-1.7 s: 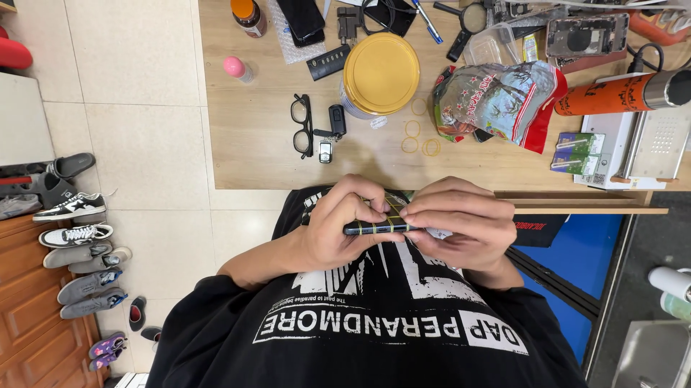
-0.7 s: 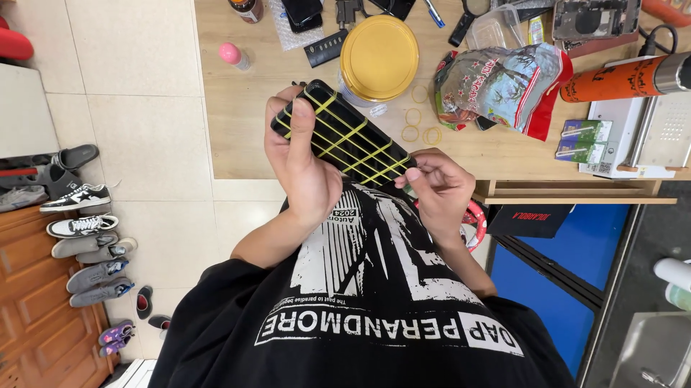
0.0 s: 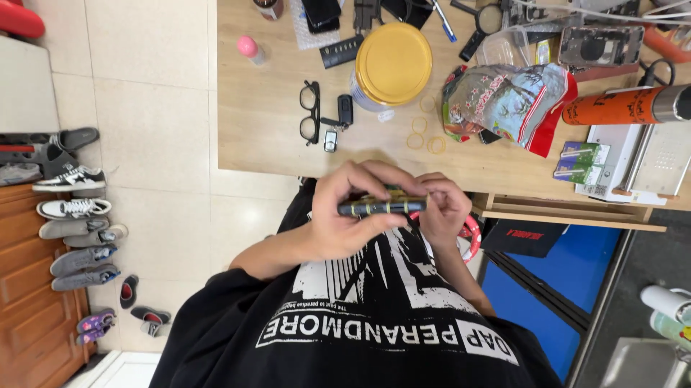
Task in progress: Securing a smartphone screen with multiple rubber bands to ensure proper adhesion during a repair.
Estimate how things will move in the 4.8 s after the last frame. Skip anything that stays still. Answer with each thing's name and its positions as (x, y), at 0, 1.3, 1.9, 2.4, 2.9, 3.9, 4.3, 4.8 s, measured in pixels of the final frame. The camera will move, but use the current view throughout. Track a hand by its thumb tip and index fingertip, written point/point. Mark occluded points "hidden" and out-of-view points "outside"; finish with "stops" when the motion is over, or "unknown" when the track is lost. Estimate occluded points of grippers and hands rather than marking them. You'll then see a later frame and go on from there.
smartphone wrapped in yellow rubber bands: (382, 206) outside outside outside hidden hidden hidden hidden
left hand: (406, 220)/(389, 197) outside outside outside unknown
right hand: (421, 191)/(421, 189) (41, 175)/(24, 112) outside outside unknown

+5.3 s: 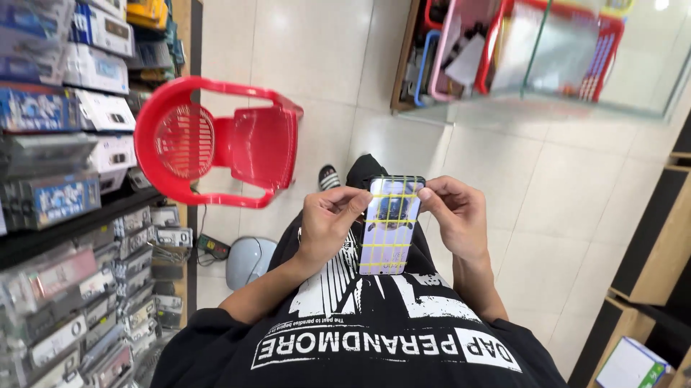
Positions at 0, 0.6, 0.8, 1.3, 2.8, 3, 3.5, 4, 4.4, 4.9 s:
smartphone wrapped in yellow rubber bands: (390, 225) outside outside hidden outside outside outside outside outside outside
left hand: (368, 193)/(373, 194) outside outside unknown
right hand: (416, 191)/(414, 193) outside outside unknown

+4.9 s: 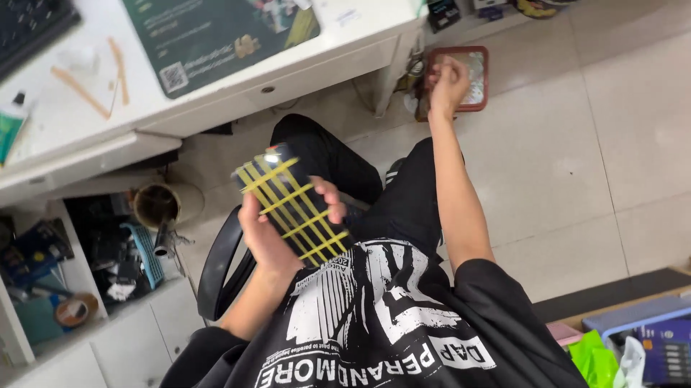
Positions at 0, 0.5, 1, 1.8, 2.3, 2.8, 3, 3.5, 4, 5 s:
smartphone wrapped in yellow rubber bands: (293, 206) (188, 281) (169, 275) (151, 207) (169, 218) (159, 230) (154, 243) (117, 218) (117, 202) (98, 224)
white charging cable: hidden hidden hidden hidden (287, 116) (328, 162) (383, 185) (406, 153) (225, 203) (229, 207)
left hand: (253, 193)/(320, 192) (135, 299)/(203, 252) (124, 295)/(183, 241) (107, 218)/(163, 172) (125, 223)/(178, 180) (114, 227)/(178, 197) (108, 255)/(189, 210) (66, 231)/(117, 188) (57, 222)/(96, 177) (60, 265)/(83, 198)
right hand: (447, 63)/(443, 60) (366, 92)/(365, 91) (253, 92)/(256, 92) (235, 82)/(238, 79) (300, 117)/(303, 115) (378, 196)/(374, 191) (436, 213)/(438, 213) (518, 162)/(528, 153) (225, 209)/(220, 202) (225, 214)/(236, 216)

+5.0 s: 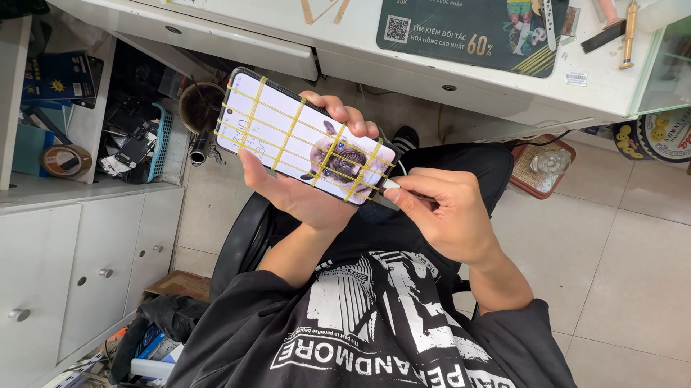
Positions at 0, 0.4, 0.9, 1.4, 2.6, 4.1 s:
smartphone wrapped in yellow rubber bands: (306, 138) (308, 146) (326, 140) (358, 152) (361, 143) outside
white charging cable: (393, 184) (392, 189) (392, 198) (388, 221) (387, 215) (434, 118)
left hand: (246, 156)/(311, 106) (258, 158)/(319, 119) (265, 144)/(355, 116) (294, 137)/(392, 122) (305, 117)/(381, 105) (313, 162)/(336, 168)
right hand: (390, 190)/(390, 195) (389, 195)/(390, 202) (384, 205)/(392, 194) (380, 227)/(410, 151) (370, 227)/(412, 146) (420, 19)/outside

